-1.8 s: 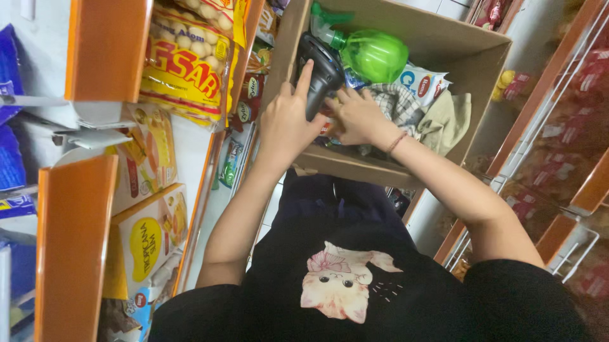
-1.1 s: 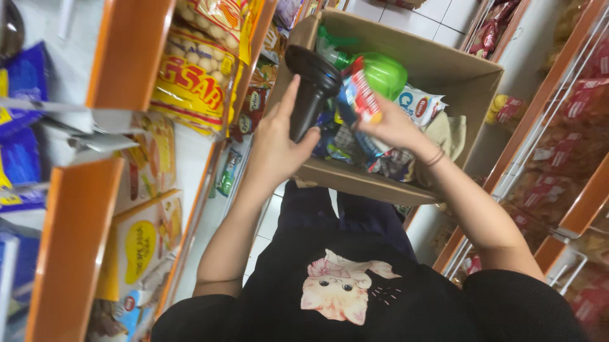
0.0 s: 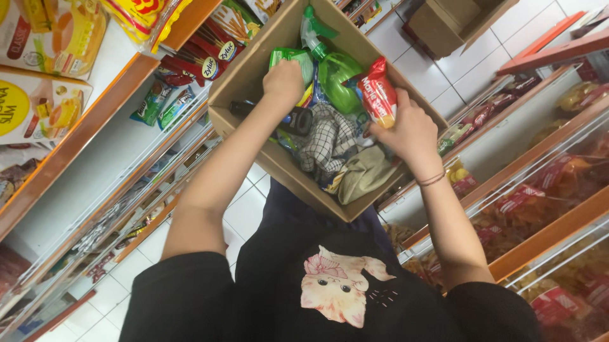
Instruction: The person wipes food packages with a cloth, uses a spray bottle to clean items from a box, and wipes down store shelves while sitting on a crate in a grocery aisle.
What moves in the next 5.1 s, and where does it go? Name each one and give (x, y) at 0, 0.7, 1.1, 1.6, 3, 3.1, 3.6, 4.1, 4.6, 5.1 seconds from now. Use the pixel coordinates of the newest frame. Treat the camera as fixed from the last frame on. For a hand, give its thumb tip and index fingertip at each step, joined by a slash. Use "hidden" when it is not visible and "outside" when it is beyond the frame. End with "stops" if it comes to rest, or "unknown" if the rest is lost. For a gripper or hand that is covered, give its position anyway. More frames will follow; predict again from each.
green Maestro mayo pouch: (290, 63) (287, 89) (309, 116) (200, 192) outside outside outside outside outside outside
left hand: (293, 79)/(294, 76) (286, 128)/(277, 129) (289, 181)/(259, 154) (173, 215)/(164, 205) outside outside outside outside outside outside
right hand: (373, 128)/(397, 91) (336, 108)/(323, 93) (310, 116)/(299, 104) (211, 187)/(211, 174) outside outside outside outside outside outside

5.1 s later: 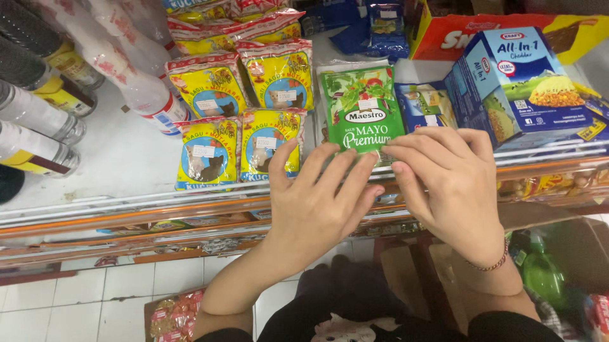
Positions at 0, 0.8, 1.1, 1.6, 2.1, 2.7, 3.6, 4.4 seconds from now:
green Maestro mayo pouch: (364, 112) (407, 105) hidden hidden hidden hidden hidden hidden
green Maestro mayo pouch: (539, 249) (539, 249) (539, 249) (517, 232) (606, 271) outside outside outside
left hand: (376, 185)/(369, 153) (551, 294)/(574, 283) (556, 268)/(540, 256) (505, 238)/(502, 236) (590, 269)/(584, 261) outside outside outside
right hand: (396, 160)/(389, 148) outside outside outside (591, 295)/outside outside outside outside

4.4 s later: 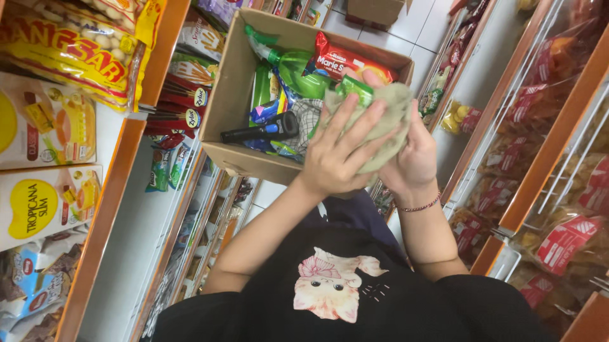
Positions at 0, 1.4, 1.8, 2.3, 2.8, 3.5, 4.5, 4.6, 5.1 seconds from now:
green Maestro mayo pouch: (355, 91) (333, 86) (302, 77) (332, 115) (424, 87) (421, 121) hidden hidden (324, 102)
beige cloth: (379, 123) (294, 140) (287, 122) (267, 91) (321, 101) (339, 135) stops
checkered cloth: (306, 122) (306, 122) (306, 122) (306, 122) (306, 122) (318, 139) (320, 132) (318, 146) (313, 163)
left hand: (380, 153)/(395, 127) (315, 162)/(327, 143) (340, 162)/(333, 120) (317, 107)/(297, 68) (330, 124)/(332, 95) (320, 164)/(333, 113) (335, 175)/(312, 121) (342, 167)/(327, 133) (321, 169)/(319, 158)
right hand: (413, 99)/(365, 76) (350, 87)/(318, 81) (344, 93)/(319, 78) (346, 87)/(307, 79) (490, 73)/(453, 43) (446, 116)/(440, 96) (352, 117)/(327, 115) (353, 110)/(326, 110) (362, 87)/(322, 89)

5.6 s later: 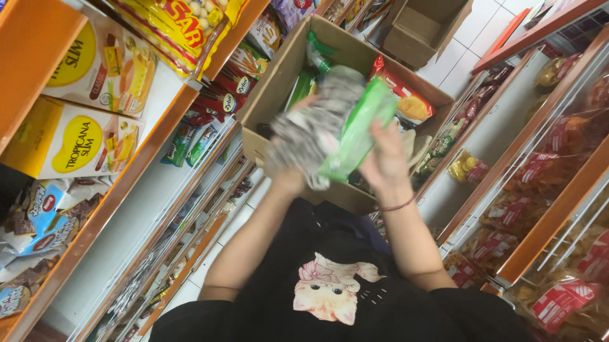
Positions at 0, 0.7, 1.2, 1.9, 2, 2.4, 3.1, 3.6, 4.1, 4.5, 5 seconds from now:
black barcode scanner: (273, 133) (273, 133) (273, 133) (273, 133) (273, 133) (273, 133) (316, 145) (319, 142) (376, 196) (358, 181) (303, 138)
green Maestro mayo pouch: (360, 130) (364, 122) (380, 138) (438, 118) (427, 125) (424, 129) (381, 120) (400, 108) (411, 104) (413, 112) (392, 123)
checkered cloth: (312, 128) (318, 135) (325, 149) (316, 112) (308, 101) stops
left hand: (293, 121)/(298, 104) (332, 147)/(310, 131) (328, 162)/(329, 146) (321, 135)/(330, 108) (321, 110)/(323, 98) (334, 145)/(334, 141) (309, 154)/(317, 133) (323, 192)/(323, 154) (357, 235)/(364, 212) (339, 216)/(348, 185) (304, 138)/(307, 131)
right hand: (378, 122)/(366, 93) (360, 146)/(344, 120) (386, 140)/(370, 115) (474, 123)/(445, 88) (460, 124)/(431, 92) (463, 125)/(400, 105) (386, 139)/(388, 110) (404, 129)/(411, 104) (415, 126)/(420, 97) (416, 131)/(425, 104) (391, 140)/(403, 114)

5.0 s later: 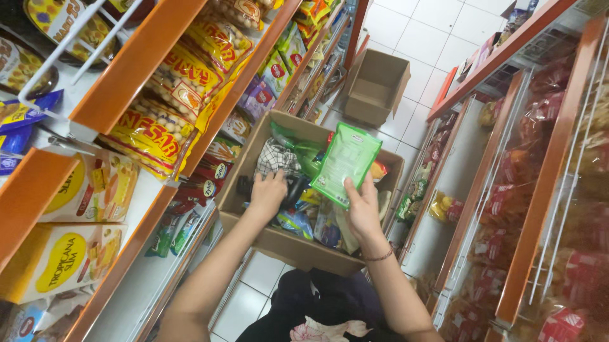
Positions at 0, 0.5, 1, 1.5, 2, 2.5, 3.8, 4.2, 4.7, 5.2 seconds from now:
black barcode scanner: (276, 189) (256, 196) stops
green Maestro mayo pouch: (345, 165) (302, 173) (188, 242) outside outside outside outside outside outside hidden
left hand: (278, 189)/(280, 183) (305, 221)/(286, 187) (170, 308)/(139, 278) outside outside outside outside outside outside/(12, 337) (214, 188)/(209, 185)
right hand: (346, 179)/(354, 157) (322, 196)/(309, 173) (202, 254)/(199, 218) outside outside outside outside outside (64, 279)/(55, 273) (285, 178)/(283, 173)

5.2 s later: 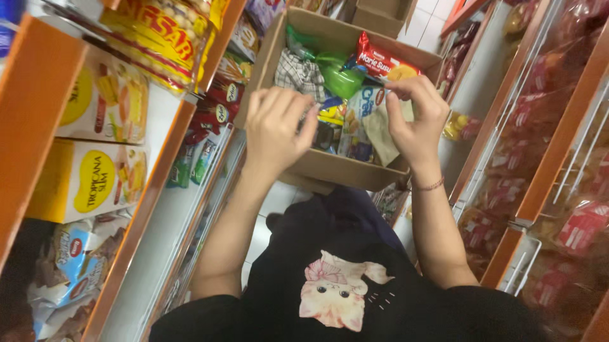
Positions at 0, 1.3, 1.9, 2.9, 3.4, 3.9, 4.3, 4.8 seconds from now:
beige cloth: (383, 133) (383, 133) (383, 133) (417, 103) (387, 95) (345, 144) (366, 114) (383, 102)
blue cheese packet: (356, 144) (356, 144) (407, 110) (429, 118) (409, 117) (439, 101) (380, 121) (404, 123)
left hand: (314, 109)/(309, 104) (348, 101)/(349, 98) (438, 42)/(438, 41) (494, 108)/(488, 62) (442, 99)/(446, 60) (361, 118)/(368, 107) (423, 108)/(416, 68) (433, 102)/(429, 58)
right hand: (392, 94)/(391, 87) (382, 87)/(382, 74) (442, 92)/(417, 84) (479, 102)/(446, 92) (444, 97)/(408, 85) (503, 73)/(456, 58) (411, 109)/(408, 81) (434, 105)/(397, 89)

